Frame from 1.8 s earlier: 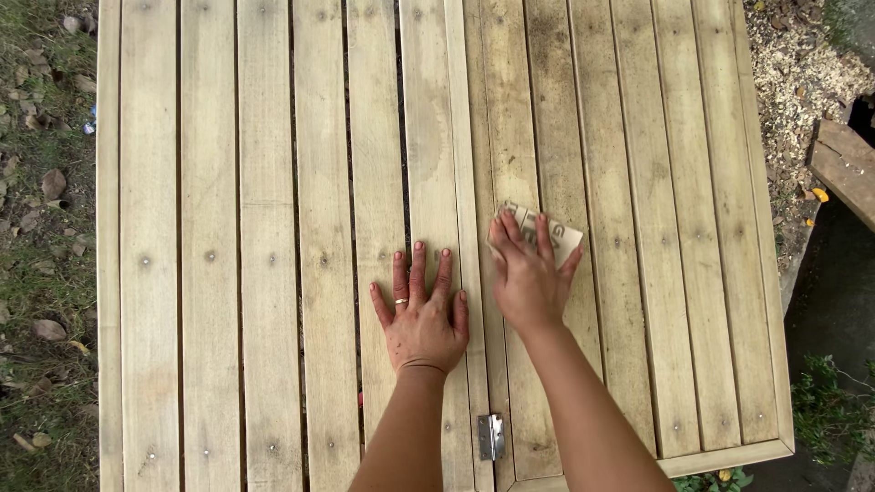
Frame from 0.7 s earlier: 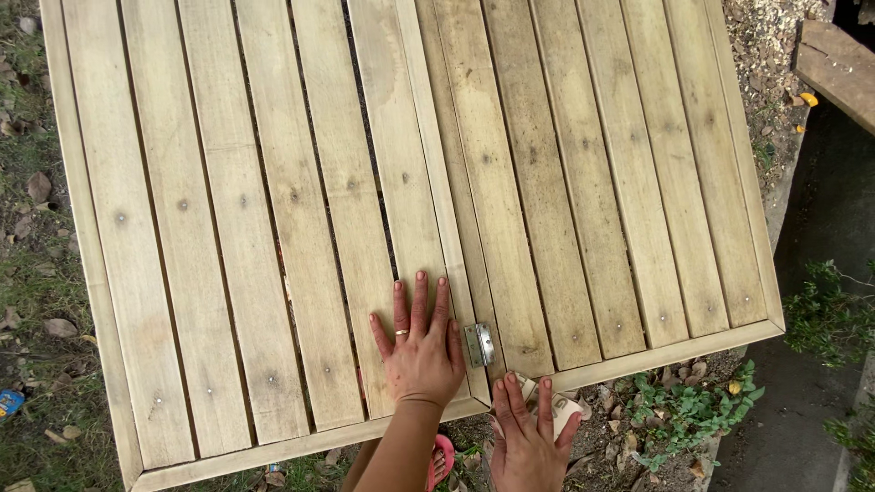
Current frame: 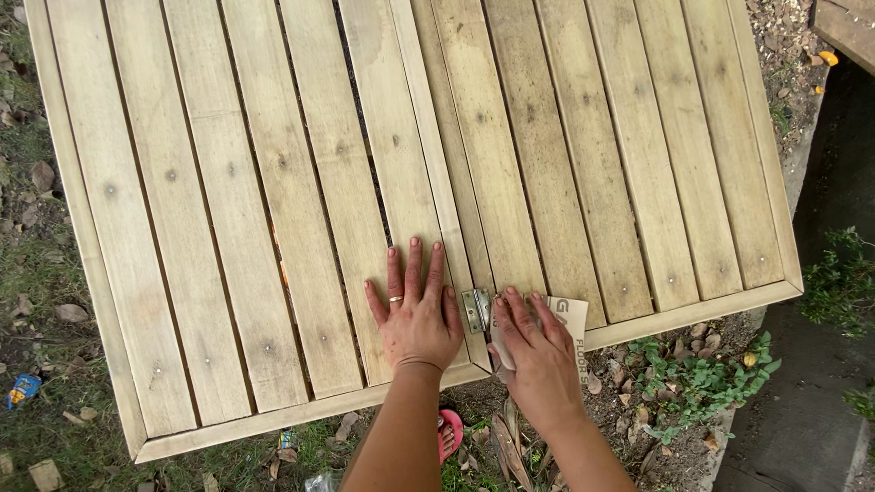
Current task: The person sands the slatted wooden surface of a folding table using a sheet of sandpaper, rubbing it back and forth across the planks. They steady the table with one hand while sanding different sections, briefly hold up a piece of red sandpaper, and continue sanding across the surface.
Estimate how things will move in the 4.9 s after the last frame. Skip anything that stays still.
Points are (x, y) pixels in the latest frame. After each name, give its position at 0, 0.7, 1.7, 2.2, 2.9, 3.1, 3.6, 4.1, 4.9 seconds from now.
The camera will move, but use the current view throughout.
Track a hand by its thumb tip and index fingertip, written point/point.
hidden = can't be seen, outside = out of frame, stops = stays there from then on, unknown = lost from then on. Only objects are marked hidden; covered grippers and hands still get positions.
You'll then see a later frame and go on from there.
red sandpaper sheet with beige printed back: (541, 336) (543, 376) (537, 383) (537, 379) (543, 393) (544, 356) (541, 340) (523, 274) (557, 354)
right hand: (493, 359)/(499, 306) (511, 411)/(488, 357) (510, 418)/(481, 351) (498, 399)/(485, 360) (496, 399)/(495, 346) (501, 365)/(502, 325) (515, 370)/(485, 307) (501, 319)/(482, 270) (518, 362)/(512, 321)

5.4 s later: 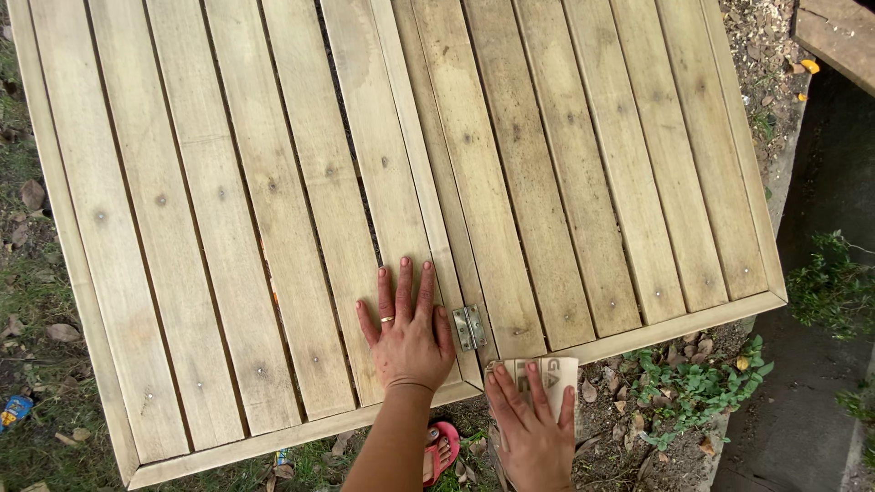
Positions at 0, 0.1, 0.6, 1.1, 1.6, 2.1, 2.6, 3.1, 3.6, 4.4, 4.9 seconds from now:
red sandpaper sheet with beige printed back: (533, 398) (589, 378) (610, 383) (644, 339) (558, 223) (558, 264) (572, 343) (532, 150) (536, 141) (577, 184) (577, 159)
left hand: (438, 309)/(429, 263) (438, 309)/(429, 263) (432, 313)/(423, 266) (430, 314)/(421, 268) (431, 320)/(419, 273) (458, 232)/(439, 183) stops
right hand: (507, 422)/(503, 379) (549, 384)/(538, 351) (575, 372)/(583, 343) (594, 316)/(608, 291) (499, 218)/(525, 173) (503, 256)/(518, 208) (527, 336)/(529, 297) (487, 162)/(484, 123) (490, 148)/(481, 114) (532, 197)/(531, 161) (534, 172)/(532, 138)

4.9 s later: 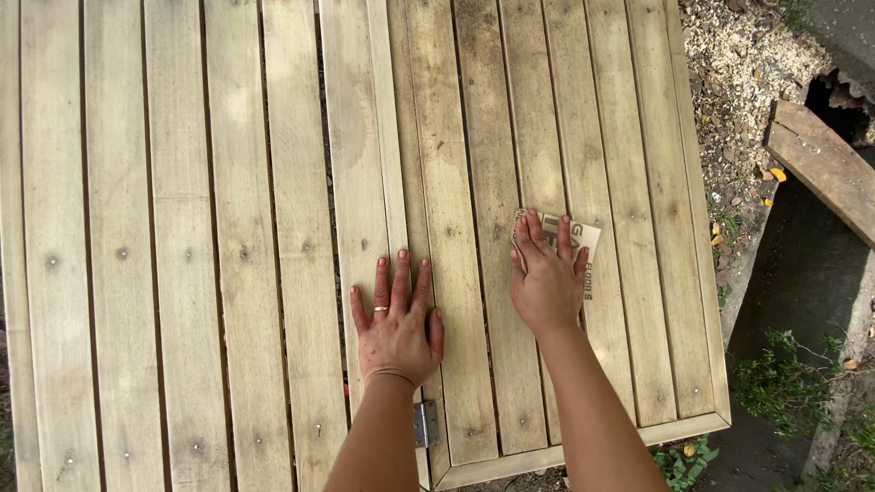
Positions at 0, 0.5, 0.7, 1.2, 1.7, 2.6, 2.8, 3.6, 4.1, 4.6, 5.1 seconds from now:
red sandpaper sheet with beige printed back: (555, 254) (546, 266) (543, 256) (523, 195) (551, 445) (489, 370) (482, 301) (485, 300) (482, 227) (465, 88) (480, 84)
left hand: (432, 312)/(423, 261) (434, 315)/(425, 262) (436, 314)/(426, 263) (437, 315)/(427, 263) (384, 272)/(378, 223) (378, 251)/(364, 200) (379, 256)/(363, 205) (381, 267)/(366, 215) (385, 274)/(371, 224) (381, 272)/(369, 222) (374, 268)/(359, 215)
right hand: (514, 259)/(516, 226) (501, 259)/(504, 222) (495, 258)/(499, 222) (477, 187)/(476, 157) (509, 435)/(510, 398) (435, 363)/(434, 318) (441, 301)/(438, 266) (447, 301)/(443, 267) (426, 237)/(442, 197) (421, 80)/(426, 64) (438, 83)/(442, 69)

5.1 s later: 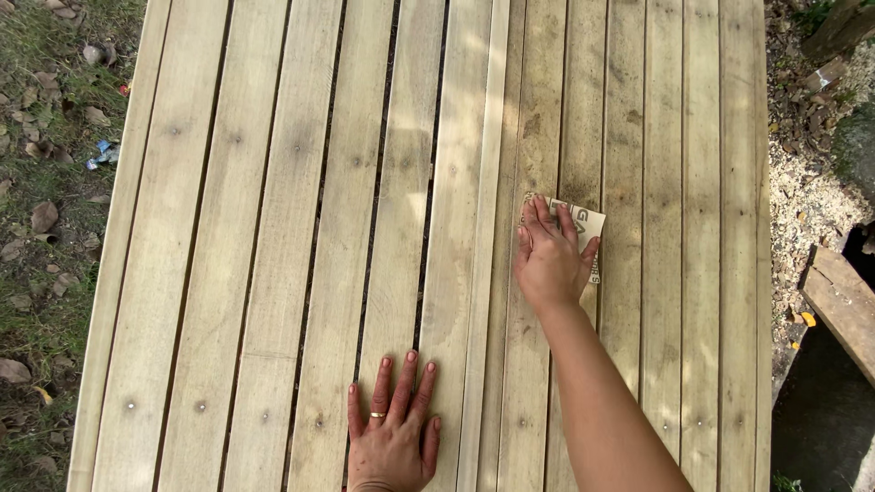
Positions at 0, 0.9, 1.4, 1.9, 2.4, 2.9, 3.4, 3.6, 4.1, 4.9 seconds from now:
red sandpaper sheet with beige printed back: (561, 239) (560, 330) (568, 316) (573, 245) (581, 270) (577, 271) outside outside outside (452, 448)
left hand: (432, 418)/(428, 366) (431, 413)/(427, 361) (434, 411)/(430, 359) (434, 408)/(429, 355) (431, 407)/(426, 354) (434, 407)/(429, 354) (449, 428)/(440, 366) outside outside (473, 475)/(486, 423)
right hand: (521, 230)/(524, 211) (520, 326)/(518, 300) (525, 325)/(527, 302) (532, 241)/(535, 219) (541, 272)/(541, 251) (533, 256)/(536, 238) outside outside (621, 445)/(639, 432) (577, 456)/(608, 432)

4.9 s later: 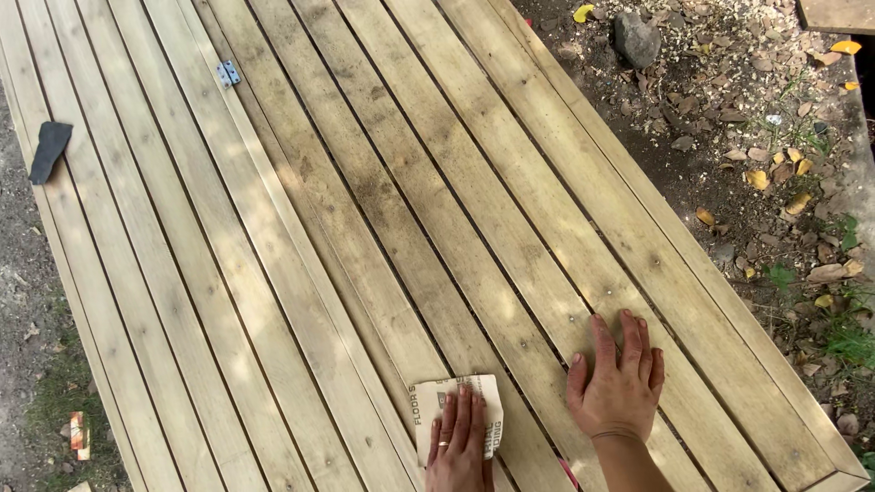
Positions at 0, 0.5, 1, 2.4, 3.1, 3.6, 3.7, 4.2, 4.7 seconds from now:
red sandpaper sheet with beige printed back: (455, 418) (426, 262) (424, 246) (578, 244) (663, 374) (475, 103) (482, 104) (648, 239) (581, 216)
left hand: (489, 431)/(478, 379) (456, 281)/(450, 233) (460, 262)/(447, 226) (600, 256)/(585, 215) (677, 348)/(648, 326) (514, 90)/(475, 65) (518, 98)/(481, 69) (624, 253)/(616, 245) (596, 226)/(562, 238)
right hand: (580, 356)/(597, 315) (585, 364)/(600, 321) (582, 365)/(597, 326) (649, 187)/(638, 185) (621, 187)/(610, 195) (698, 162)/(682, 166) (695, 159)/(676, 162) (627, 157)/(610, 180) (605, 188)/(561, 210)

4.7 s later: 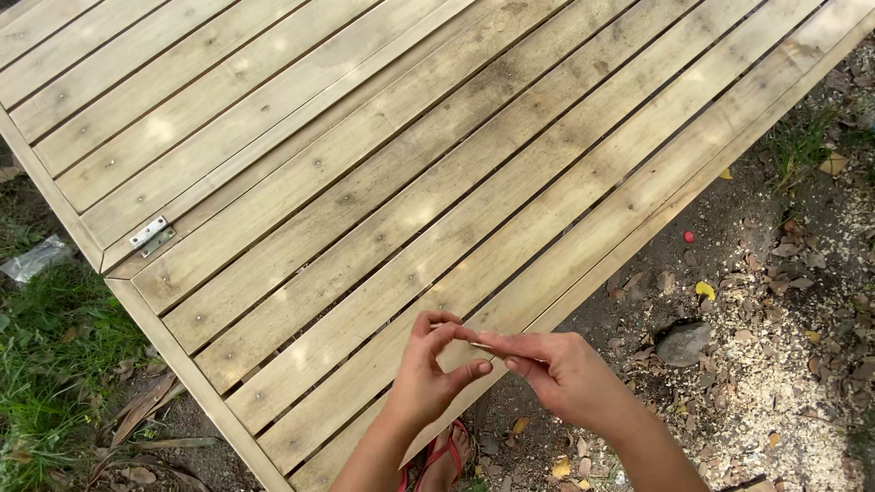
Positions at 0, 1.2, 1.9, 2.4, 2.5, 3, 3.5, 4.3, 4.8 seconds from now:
red sandpaper sheet with beige printed back: (489, 350) (559, 272) (542, 300) (547, 294) (543, 298) (496, 315) (412, 397) (445, 359) (443, 389)
left hand: (483, 365)/(468, 336) (415, 308)/(394, 269) (419, 304)/(397, 265) (418, 298)/(398, 258) (402, 301)/(384, 259) (356, 305)/(335, 269) (357, 304)/(340, 267) (355, 307)/(341, 267) (355, 315)/(340, 278)
right hand: (518, 368)/(493, 331) (531, 305)/(504, 294) (528, 317)/(503, 304) (526, 322)/(503, 307) (528, 320)/(500, 304) (471, 355)/(452, 339) (407, 415)/(390, 399) (418, 393)/(405, 384) (430, 417)/(413, 400)

